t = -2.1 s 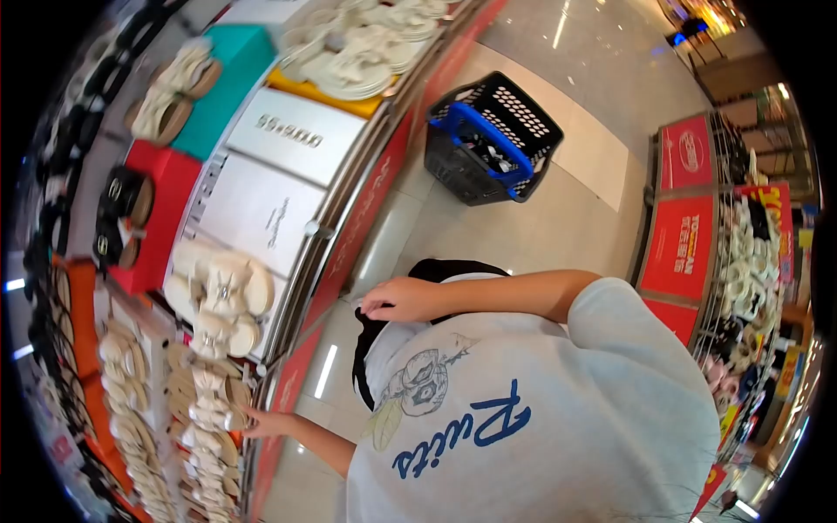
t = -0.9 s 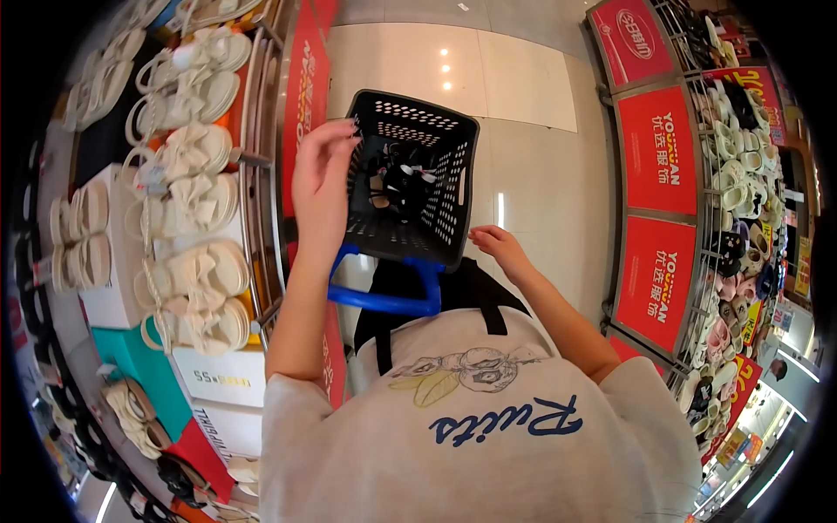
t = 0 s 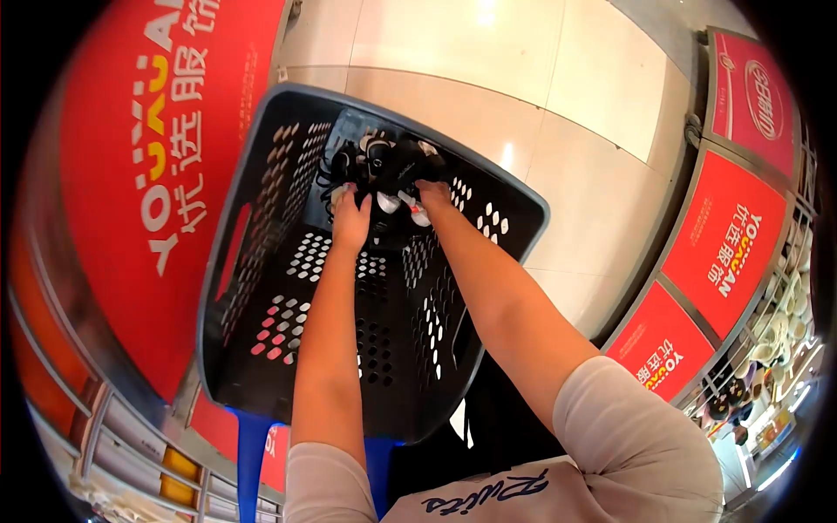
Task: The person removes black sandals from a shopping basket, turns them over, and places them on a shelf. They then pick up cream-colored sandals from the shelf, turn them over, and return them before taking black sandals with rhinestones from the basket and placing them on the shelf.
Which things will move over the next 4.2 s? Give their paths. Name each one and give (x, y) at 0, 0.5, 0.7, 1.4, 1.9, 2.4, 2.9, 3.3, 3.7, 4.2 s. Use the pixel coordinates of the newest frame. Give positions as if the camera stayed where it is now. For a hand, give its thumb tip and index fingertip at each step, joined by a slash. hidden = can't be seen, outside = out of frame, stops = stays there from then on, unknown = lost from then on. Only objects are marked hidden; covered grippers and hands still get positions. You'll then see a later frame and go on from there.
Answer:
pair of black slides with gold buckles: (396, 196) (396, 199) (394, 203) (408, 305) outside outside outside outside outside (183, 504)
left hand: (368, 195)/(352, 185) (379, 193)/(365, 188) (375, 190)/(361, 186) (313, 294)/(340, 264) outside outside outside outside outside (188, 522)/(182, 508)
right hand: (412, 182)/(421, 188) (399, 187)/(439, 186) (401, 188)/(416, 187) (468, 302)/(452, 278) outside outside outside outside outside (152, 506)/(157, 497)

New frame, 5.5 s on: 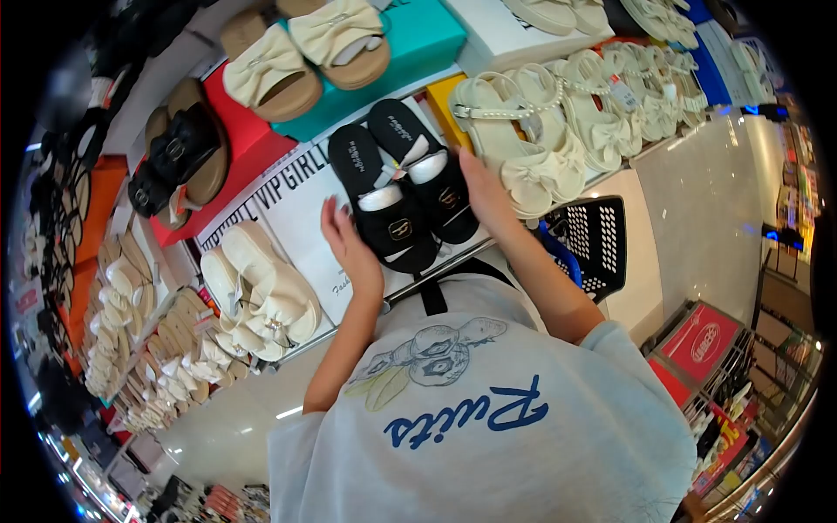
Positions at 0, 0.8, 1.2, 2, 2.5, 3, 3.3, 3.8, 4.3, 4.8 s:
black shopping basket with blue handle: (586, 248) (586, 248) (586, 248) (592, 272) (594, 271) (603, 265) (600, 265) (584, 278) (558, 301) (506, 324)
left hand: (339, 215)/(331, 199) (367, 242)/(354, 220) (365, 250)/(355, 225) (596, 307)/(602, 295) (594, 303)/(593, 300) (597, 307)/(595, 311) (595, 307)/(594, 311) (578, 328)/(571, 330) (540, 362)/(535, 362) (466, 415)/(479, 406)
right hand: (462, 156)/(457, 152) (472, 215)/(481, 192) (476, 228)/(484, 210) (565, 346)/(578, 329) (561, 345)/(564, 335) (570, 344)/(570, 328) (566, 331)/(563, 316) (543, 343)/(545, 335) (513, 374)/(517, 371) (480, 393)/(483, 393)

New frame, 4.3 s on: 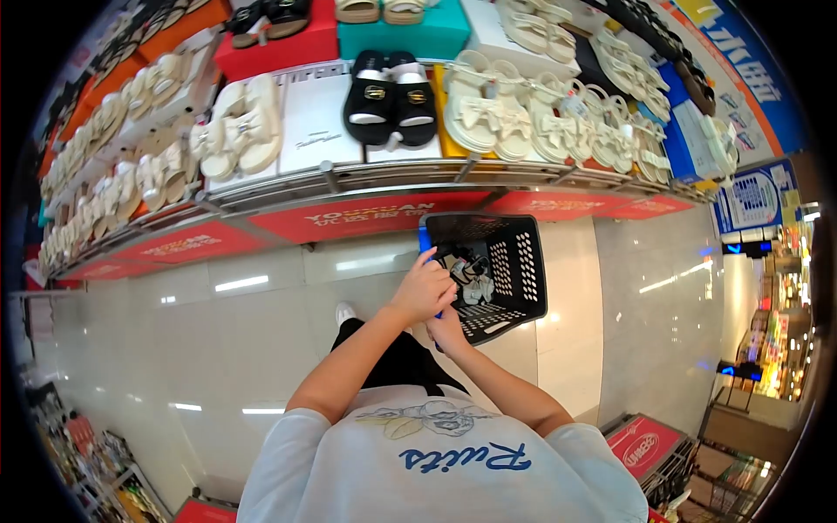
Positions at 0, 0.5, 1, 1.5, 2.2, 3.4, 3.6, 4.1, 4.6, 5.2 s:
black shopping basket with blue handle: (487, 272) (427, 278) (364, 290) (347, 281) (308, 262) (217, 267) (213, 263) (223, 256) stops
pair of cream bow slides with emblem: hidden (104, 123) (104, 123) (104, 123) (104, 123) (104, 123) (104, 123) (104, 123) (93, 131) (84, 178)
left hand: (453, 289)/(448, 291) (350, 334)/(369, 311) (218, 378)/(223, 375) (218, 368)/(224, 367) (159, 291)/(165, 292) (121, 278)/(126, 281) (75, 243)/(83, 251) (89, 154)/(97, 150) (81, 166)/(88, 158) (73, 220)/(85, 199)
right hand: (419, 308)/(425, 309) (375, 330)/(379, 334) (318, 322)/(329, 325) (295, 288)/(301, 296) (249, 276)/(258, 282) (175, 286)/(174, 293) (164, 277)/(178, 288) (111, 128)/(125, 125) (99, 139)/(109, 132) (84, 206)/(100, 179)

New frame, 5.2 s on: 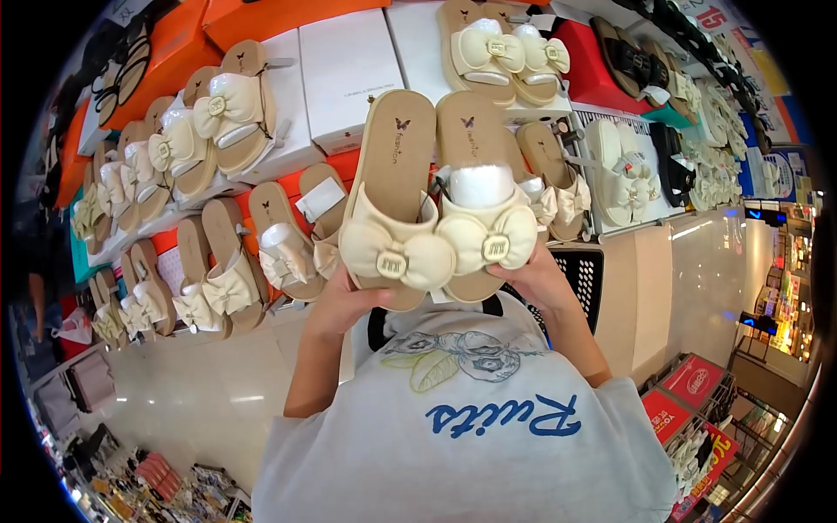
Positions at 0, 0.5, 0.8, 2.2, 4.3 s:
pair of cream bow slides with emblem: (435, 203) (449, 210) (436, 227) (473, 238) (468, 228)
left hand: (395, 295)/(388, 240) (383, 315)/(398, 241) (381, 321)/(388, 236) unknown
right hand: (490, 270)/(494, 211) (498, 292)/(500, 232) (499, 302)/(495, 233) (553, 336)/(512, 241) (553, 259)/(505, 228)

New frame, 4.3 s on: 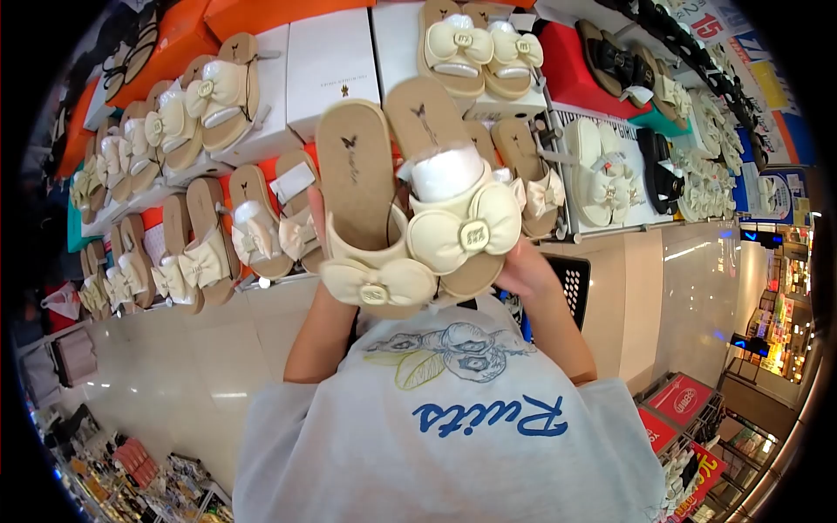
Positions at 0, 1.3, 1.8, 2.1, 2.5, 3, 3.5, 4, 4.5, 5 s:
pair of cream bow slides with emblem: (416, 203) (431, 235) (458, 272) (454, 291) (454, 279) (408, 204) (338, 88) (337, 78) (329, 59) (329, 55)
left hand: (307, 192)/(374, 161) (351, 210)/(380, 204) (406, 256)/(402, 204) (414, 285)/(423, 326) (384, 263)/(403, 261) (354, 188)/(356, 160) (270, 66)/(277, 58) (260, 60)/(280, 56) (341, 114)/(292, 60) (301, 82)/(259, 77)
right hand: (503, 236)/(462, 210) (502, 240)/(472, 211) (491, 286)/(507, 218) (523, 283)/(546, 296) (529, 267)/(548, 270) (450, 237)/(463, 166) (362, 42)/(370, 52) (404, 20)/(384, 41) (381, 62)/(396, 64) (389, 57)/(395, 59)

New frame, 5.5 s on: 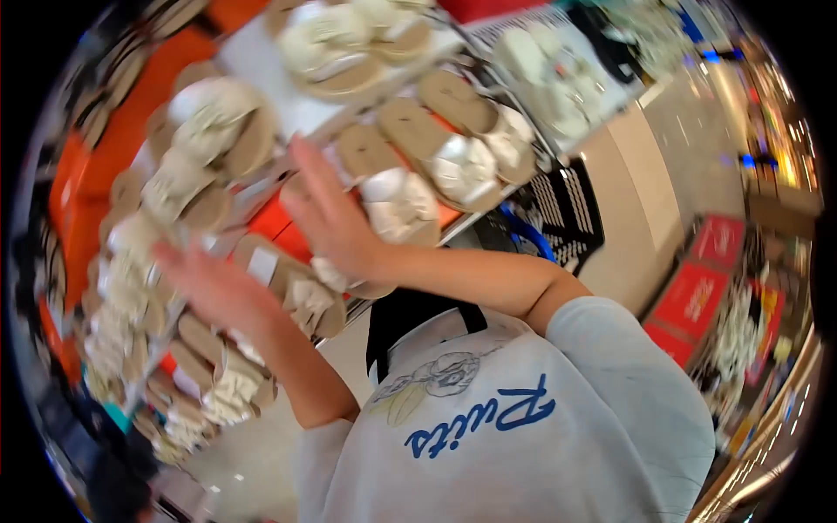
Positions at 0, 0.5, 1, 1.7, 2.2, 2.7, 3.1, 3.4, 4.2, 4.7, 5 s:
pair of black strappy sandals with tan insoles: hidden (506, 212) (506, 212) (506, 212) (510, 208) (515, 209) (555, 209) (607, 212) (633, 277) (614, 300) (524, 340)
left hand: (172, 261)/(164, 241) (558, 267)/(564, 263) (607, 290)/(602, 287) (508, 209)/(504, 212) (501, 204)/(491, 203) (505, 204)/(501, 202) (548, 200)/(541, 196) (598, 207)/(591, 190) (613, 260)/(618, 258) (583, 289)/(602, 273) (466, 341)/(497, 313)
right hand: (291, 202)/(298, 146) (529, 282)/(530, 261) (578, 302)/(575, 296) (545, 227)/(543, 228) (524, 208)/(520, 212) (528, 207)/(527, 206) (571, 208)/(568, 206) (622, 215)/(617, 208) (654, 254)/(639, 247) (646, 274)/(629, 266) (585, 282)/(550, 286)

